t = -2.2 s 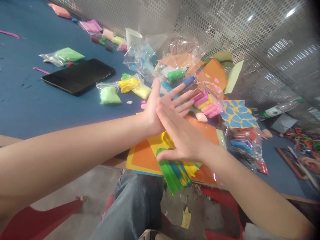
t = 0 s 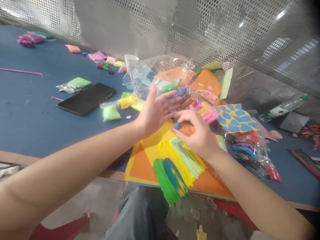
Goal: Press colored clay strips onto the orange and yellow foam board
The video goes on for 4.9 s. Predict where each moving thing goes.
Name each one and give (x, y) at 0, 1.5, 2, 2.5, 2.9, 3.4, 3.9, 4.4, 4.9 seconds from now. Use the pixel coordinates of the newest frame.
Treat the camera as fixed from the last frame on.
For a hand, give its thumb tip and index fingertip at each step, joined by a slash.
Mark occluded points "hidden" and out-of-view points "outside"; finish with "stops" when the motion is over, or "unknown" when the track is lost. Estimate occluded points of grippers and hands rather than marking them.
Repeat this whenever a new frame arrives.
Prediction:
blue clay ball: (178, 125) (187, 134) (185, 137) (186, 138) (191, 142) (187, 139) (190, 141) (190, 140) (187, 137)
left hand: (155, 83)/(179, 93) (169, 109)/(165, 119) (168, 110)/(164, 119) (169, 110)/(164, 119) (169, 111)/(165, 120) stops
right hand: (174, 130)/(176, 126) (188, 139)/(185, 135) (185, 142)/(187, 137) (186, 141)/(182, 138) (187, 145)/(192, 147) (185, 143)/(183, 140) (188, 142)/(192, 148) (189, 142)/(191, 148) (185, 143)/(186, 139)

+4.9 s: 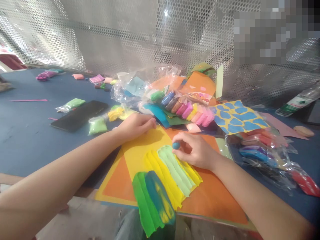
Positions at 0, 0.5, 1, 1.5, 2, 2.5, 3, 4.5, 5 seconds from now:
blue clay ball: (175, 145) (175, 146) (175, 149) (170, 149) (154, 180) (149, 179) (148, 179) (149, 179) (152, 180)
left hand: (154, 121)/(154, 130) (155, 121)/(154, 130) (155, 121)/(154, 130) (156, 121)/(155, 130) (161, 126)/(160, 135) stops
right hand: (174, 152)/(175, 147) (174, 151)/(173, 149) (172, 153)/(174, 152) (174, 151)/(163, 145) (155, 185)/(155, 180) (162, 180)/(161, 177) (164, 196)/(151, 186) (161, 200)/(148, 184) (165, 203)/(151, 189)

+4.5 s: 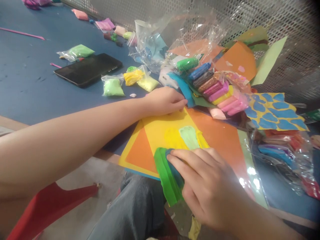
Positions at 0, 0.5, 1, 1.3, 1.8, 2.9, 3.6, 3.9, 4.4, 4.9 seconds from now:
yellow sheet with clay strips: (171, 140) (171, 140) (171, 140) (171, 140) (171, 140) (171, 140) (184, 147) (180, 141) (180, 135) (176, 136)
blue clay ball: (169, 154) (171, 156) (174, 159) (175, 161) (177, 164) (180, 168) hidden hidden hidden hidden
left hand: (186, 103)/(180, 112) (185, 104)/(180, 112) (185, 103)/(180, 112) (185, 103)/(179, 112) (185, 102)/(179, 111) (186, 102)/(179, 111) (193, 91)/(188, 100) (177, 192)/(180, 185) (166, 173)/(168, 176) (171, 182)/(178, 173)
right hand: (184, 175)/(168, 158) (189, 179)/(170, 164) (192, 187)/(174, 170) (195, 196)/(177, 176) (199, 208)/(182, 187) (203, 235)/(197, 235) (242, 228)/outside outside (197, 195)/(202, 182) (184, 187)/(181, 178)

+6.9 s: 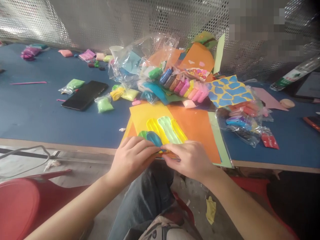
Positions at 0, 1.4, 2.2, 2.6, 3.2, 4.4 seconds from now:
small blue and yellow clay scrap: hidden (174, 171) (163, 156) (164, 157) (176, 174) (195, 144)
left hand: (157, 153)/(159, 150) (155, 153)/(162, 147) (159, 156)/(157, 154) (158, 156)/(161, 154) (160, 156)/(161, 152) (142, 143)/(141, 133)
right hand: (165, 153)/(163, 149) (175, 171)/(174, 172) (166, 159)/(165, 154) (167, 157)/(167, 156) (178, 179)/(178, 177) (188, 146)/(193, 148)

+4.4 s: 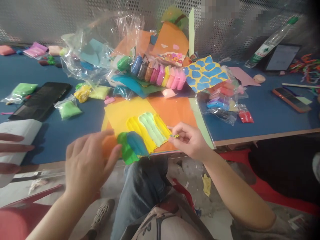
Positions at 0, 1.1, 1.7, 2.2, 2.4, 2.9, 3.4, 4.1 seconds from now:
yellow sheet with clay strips: (138, 127) (154, 130) (154, 127) stops
small blue and yellow clay scrap: (175, 136) hidden (187, 103) hidden hidden hidden (153, 106) (160, 110)
left hand: (118, 147)/(117, 135) (133, 147)/(137, 126) (160, 110)/(164, 99) (160, 105)/(162, 101) (158, 104)/(158, 104) (152, 105)/(160, 103) (154, 107)/(155, 105) (161, 115)/(163, 104)
right hand: (168, 140)/(174, 141) (187, 118)/(190, 124) (185, 102)/(185, 94) (160, 103)/(162, 93) (160, 98)/(159, 92) (166, 92)/(164, 92) (163, 92)/(160, 93) (166, 79)/(151, 79)

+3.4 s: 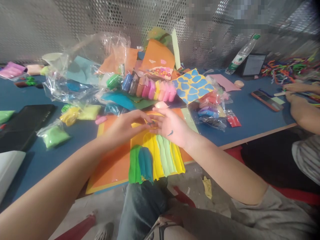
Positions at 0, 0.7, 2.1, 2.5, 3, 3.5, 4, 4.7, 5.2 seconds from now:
small blue and yellow clay scrap: (149, 123) (157, 128) (147, 116) (147, 114) (148, 113) (146, 110) (146, 114) stops
left hand: (150, 125)/(151, 122) (159, 133)/(159, 122) (145, 112)/(147, 102) (148, 114)/(150, 116) (148, 115)/(151, 114) (148, 115)/(153, 111) (148, 115)/(152, 116) (148, 115)/(154, 116) (145, 112)/(152, 114)
right hand: (158, 109)/(155, 110) (159, 98)/(145, 99) (150, 117)/(145, 116) (149, 116)/(141, 112) (151, 110)/(146, 109) (151, 111)/(146, 105) (150, 115)/(143, 112) (149, 115)/(145, 111) (150, 116)/(142, 115)

